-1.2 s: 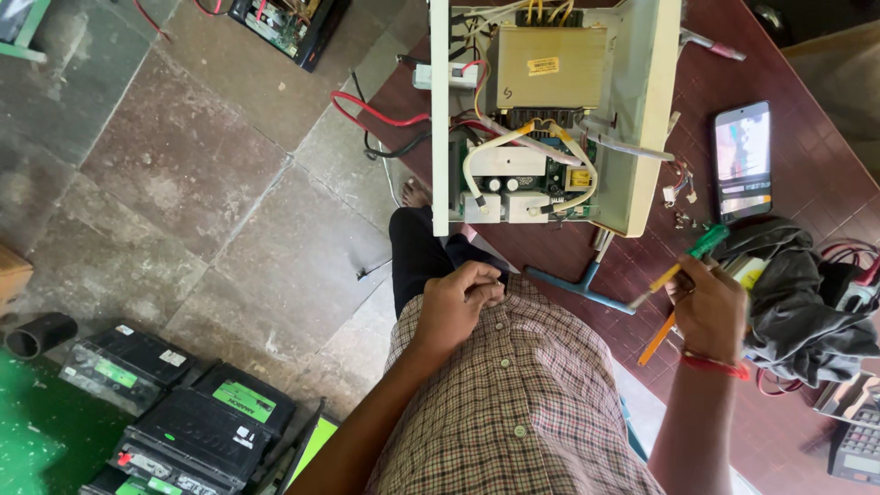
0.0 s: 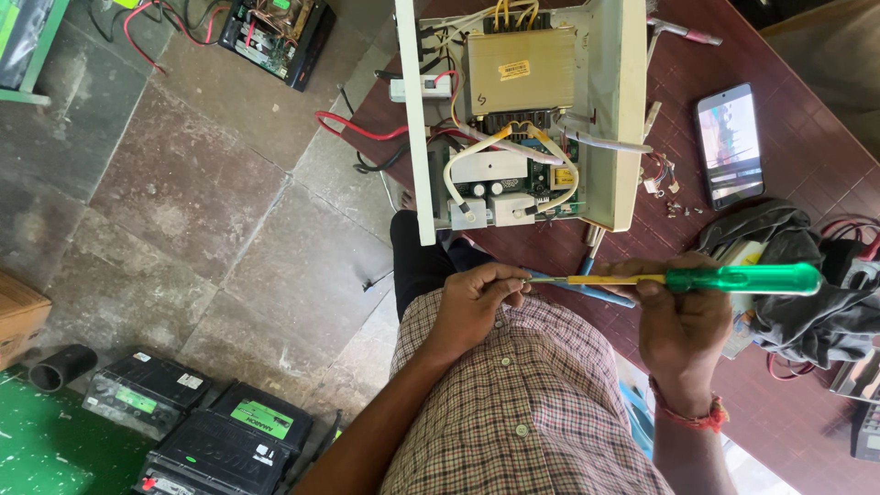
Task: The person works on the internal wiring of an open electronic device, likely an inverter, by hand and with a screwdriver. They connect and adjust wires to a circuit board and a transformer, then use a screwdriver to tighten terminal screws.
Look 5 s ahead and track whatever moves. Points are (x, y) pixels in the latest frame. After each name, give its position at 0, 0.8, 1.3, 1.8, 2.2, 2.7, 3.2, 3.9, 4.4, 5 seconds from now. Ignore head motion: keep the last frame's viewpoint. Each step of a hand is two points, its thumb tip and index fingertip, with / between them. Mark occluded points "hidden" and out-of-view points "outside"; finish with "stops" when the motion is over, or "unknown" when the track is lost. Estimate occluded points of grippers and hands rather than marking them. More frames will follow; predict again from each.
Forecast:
green-handled screwdriver with yellow shaft: (674, 279) (717, 296) (711, 303) (651, 319) (616, 316) (621, 309) (619, 302) (616, 283) (614, 276) (623, 275)
small metal screw: (527, 286) (554, 278) (569, 273) (586, 238) (574, 236) hidden hidden hidden hidden hidden
left hand: (515, 283)/(526, 276) (544, 280)/(555, 268) (558, 272)/(564, 264) (582, 241)/(583, 229) (573, 248)/(571, 232) (561, 267)/(568, 242) (560, 267)/(569, 239) (559, 264)/(570, 241) (565, 262)/(565, 249) (569, 256)/(568, 227)
right hand: (648, 279)/(668, 264) (626, 287)/(642, 274) (635, 288)/(644, 278) (608, 276)/(615, 275) (581, 270)/(592, 271) (583, 264)/(593, 265) (583, 260)/(594, 256) (581, 251)/(592, 238) stops

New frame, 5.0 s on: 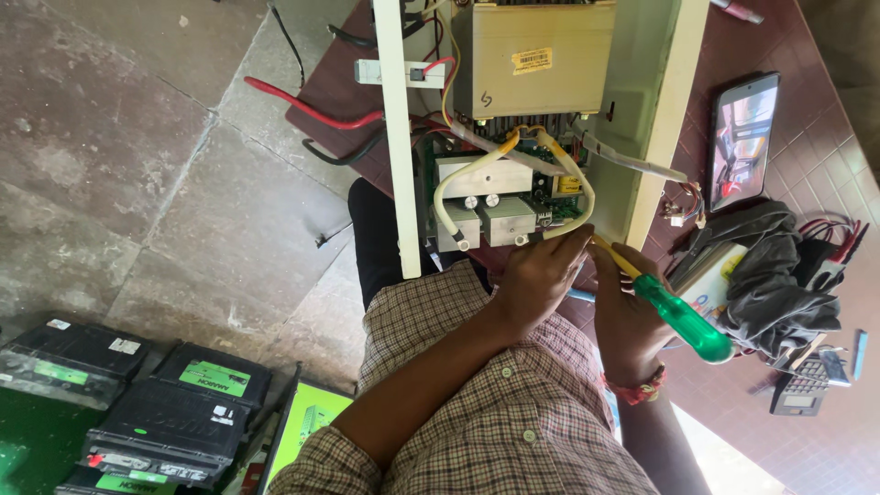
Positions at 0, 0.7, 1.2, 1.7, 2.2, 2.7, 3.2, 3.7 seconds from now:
green-handled screwdriver with yellow shaft: (648, 287) (657, 283) (660, 291) (657, 292) (657, 289) (659, 284) (655, 284) (666, 280)
left hand: (584, 254)/(588, 225) (598, 254)/(593, 225) (600, 261)/(603, 227) (583, 267)/(595, 238) (509, 245)/(506, 228) (503, 234)/(503, 211) stops

